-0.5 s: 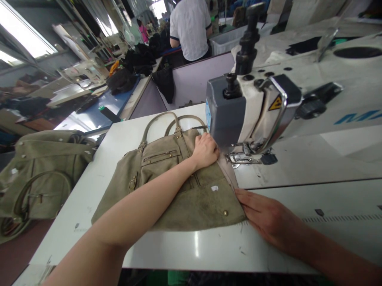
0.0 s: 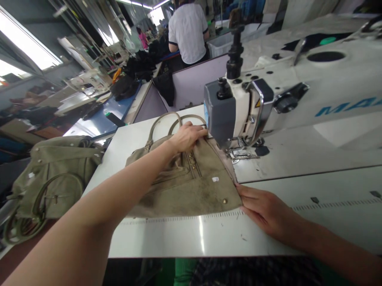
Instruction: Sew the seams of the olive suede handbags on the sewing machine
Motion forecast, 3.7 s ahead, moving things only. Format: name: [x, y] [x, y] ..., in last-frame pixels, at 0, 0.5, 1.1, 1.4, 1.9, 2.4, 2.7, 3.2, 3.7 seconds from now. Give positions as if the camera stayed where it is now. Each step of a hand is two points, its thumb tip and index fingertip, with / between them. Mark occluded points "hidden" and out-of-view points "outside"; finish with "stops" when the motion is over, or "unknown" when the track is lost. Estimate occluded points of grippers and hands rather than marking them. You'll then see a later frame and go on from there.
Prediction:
olive suede handbag with pink lining: [182, 176] [171, 205] [174, 209] [171, 211] [173, 211] [171, 206] [169, 202] [169, 204] [178, 208]
left hand: [193, 141]/[202, 139] [221, 270]/[233, 262] [209, 222]/[225, 217] [196, 241]/[204, 226] [220, 246]/[222, 228] [215, 218]/[236, 200] [209, 197]/[220, 188] [200, 217]/[228, 205] [214, 215]/[236, 203]
right hand: [242, 204]/[232, 210] [253, 229]/[239, 238] [239, 238]/[226, 232] [231, 237]/[223, 248] [241, 239]/[227, 226] [235, 247]/[223, 237] [233, 249]/[223, 237] [239, 256]/[222, 242] [258, 236]/[238, 228]

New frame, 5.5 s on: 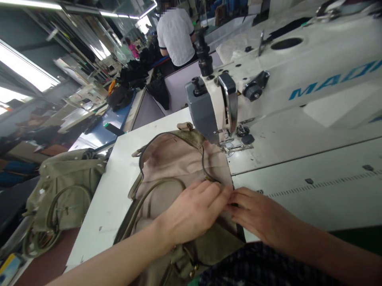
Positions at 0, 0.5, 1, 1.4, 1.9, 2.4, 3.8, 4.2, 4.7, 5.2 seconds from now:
olive suede handbag with pink lining: [179, 203] [179, 202] [177, 204] [183, 200] [184, 200] [185, 201] [179, 189] [180, 196] [180, 201] [184, 204]
left hand: [218, 202]/[233, 186] [206, 186]/[222, 170] [212, 187]/[226, 178] [212, 187]/[226, 180] [215, 186]/[212, 189] [214, 180]/[223, 163] [208, 157]/[219, 150] outside/[236, 247] [246, 224]/[255, 198] outside/[223, 215]
right hand: [232, 213]/[223, 212] [248, 241]/[221, 223] [239, 245]/[223, 235] [246, 219]/[232, 211] [237, 178]/[225, 173] [232, 166]/[221, 168] [236, 177]/[221, 175] [238, 210]/[227, 210] [245, 225]/[236, 228] [260, 234]/[237, 229]

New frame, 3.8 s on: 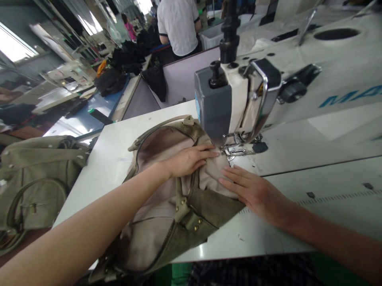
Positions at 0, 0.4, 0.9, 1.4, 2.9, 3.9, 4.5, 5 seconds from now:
olive suede handbag with pink lining: [173, 195] [175, 205] [174, 211] [178, 214] [173, 171] [172, 152] [172, 144] [107, 253]
left hand: [207, 160]/[220, 154] outside/[234, 266] [249, 244]/[260, 214] outside/[221, 229] [215, 201]/[225, 193] [216, 175]/[222, 170] [182, 168]/[176, 145] [150, 243]/[151, 238]
right hand: [237, 186]/[221, 182] [241, 227]/[227, 223] [247, 244]/[236, 244] [262, 253]/[236, 245] [240, 183]/[226, 185] [244, 180]/[225, 168] [246, 184]/[230, 171] [188, 192]/[178, 173]

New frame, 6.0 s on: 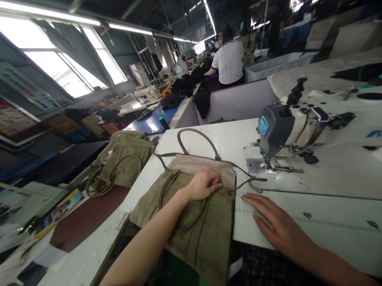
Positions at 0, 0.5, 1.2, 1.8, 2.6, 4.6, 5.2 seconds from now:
olive suede handbag with pink lining: [191, 207] [191, 196] [197, 195] [201, 195] [225, 179] [226, 192] [226, 198]
left hand: [219, 184]/[213, 186] [203, 145]/[193, 147] [230, 167]/[233, 160] [240, 172]/[235, 165] unknown
right hand: [254, 213]/[241, 198] [222, 206]/[209, 194] [236, 213]/[228, 214] [249, 243]/[231, 220] [273, 201]/[256, 198] [290, 237]/[264, 225] [301, 255]/[282, 245]

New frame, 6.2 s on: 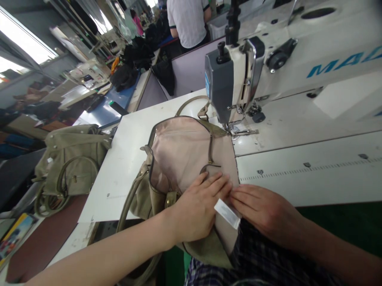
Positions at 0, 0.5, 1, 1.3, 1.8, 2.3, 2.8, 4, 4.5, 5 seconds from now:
olive suede handbag with pink lining: [185, 183] [194, 176] [192, 155] [191, 142] [188, 132] [185, 174] [187, 171] [191, 173] [183, 167] [182, 173]
left hand: [217, 212]/[234, 187] [231, 201]/[239, 182] [217, 170]/[230, 159] [211, 155]/[226, 147] [213, 143]/[197, 149] [222, 175]/[230, 167] [215, 165]/[224, 142] [211, 214]/[225, 197] [209, 209]/[237, 194] [202, 225]/[221, 195]
right hand: [245, 208]/[229, 202] [261, 195]/[239, 192] [245, 169]/[227, 167] [239, 156]/[222, 154] [236, 151]/[219, 142] [244, 150]/[228, 151] [245, 151]/[231, 150] [250, 189]/[244, 194] [245, 211]/[231, 208] [246, 217]/[232, 215]

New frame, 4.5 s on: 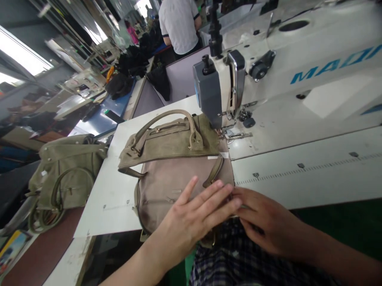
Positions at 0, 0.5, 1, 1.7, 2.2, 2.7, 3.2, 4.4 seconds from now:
olive suede handbag with pink lining: [179, 175] [178, 180] [175, 182] [183, 181] [181, 167] [181, 164] [181, 162] [177, 134]
left hand: [206, 217]/[233, 200] [200, 233]/[218, 201] [243, 204]/[258, 186] [222, 169]/[227, 156] [213, 151]/[221, 143] [216, 148]/[220, 144] [212, 190]/[226, 177] [205, 148]/[216, 141]
right hand: [242, 217]/[228, 215] [243, 224]/[229, 222] [240, 217]/[230, 221] [253, 214]/[237, 220] [244, 183]/[236, 191] [242, 178]/[237, 184] [242, 171]/[234, 174] [236, 157]/[225, 147]

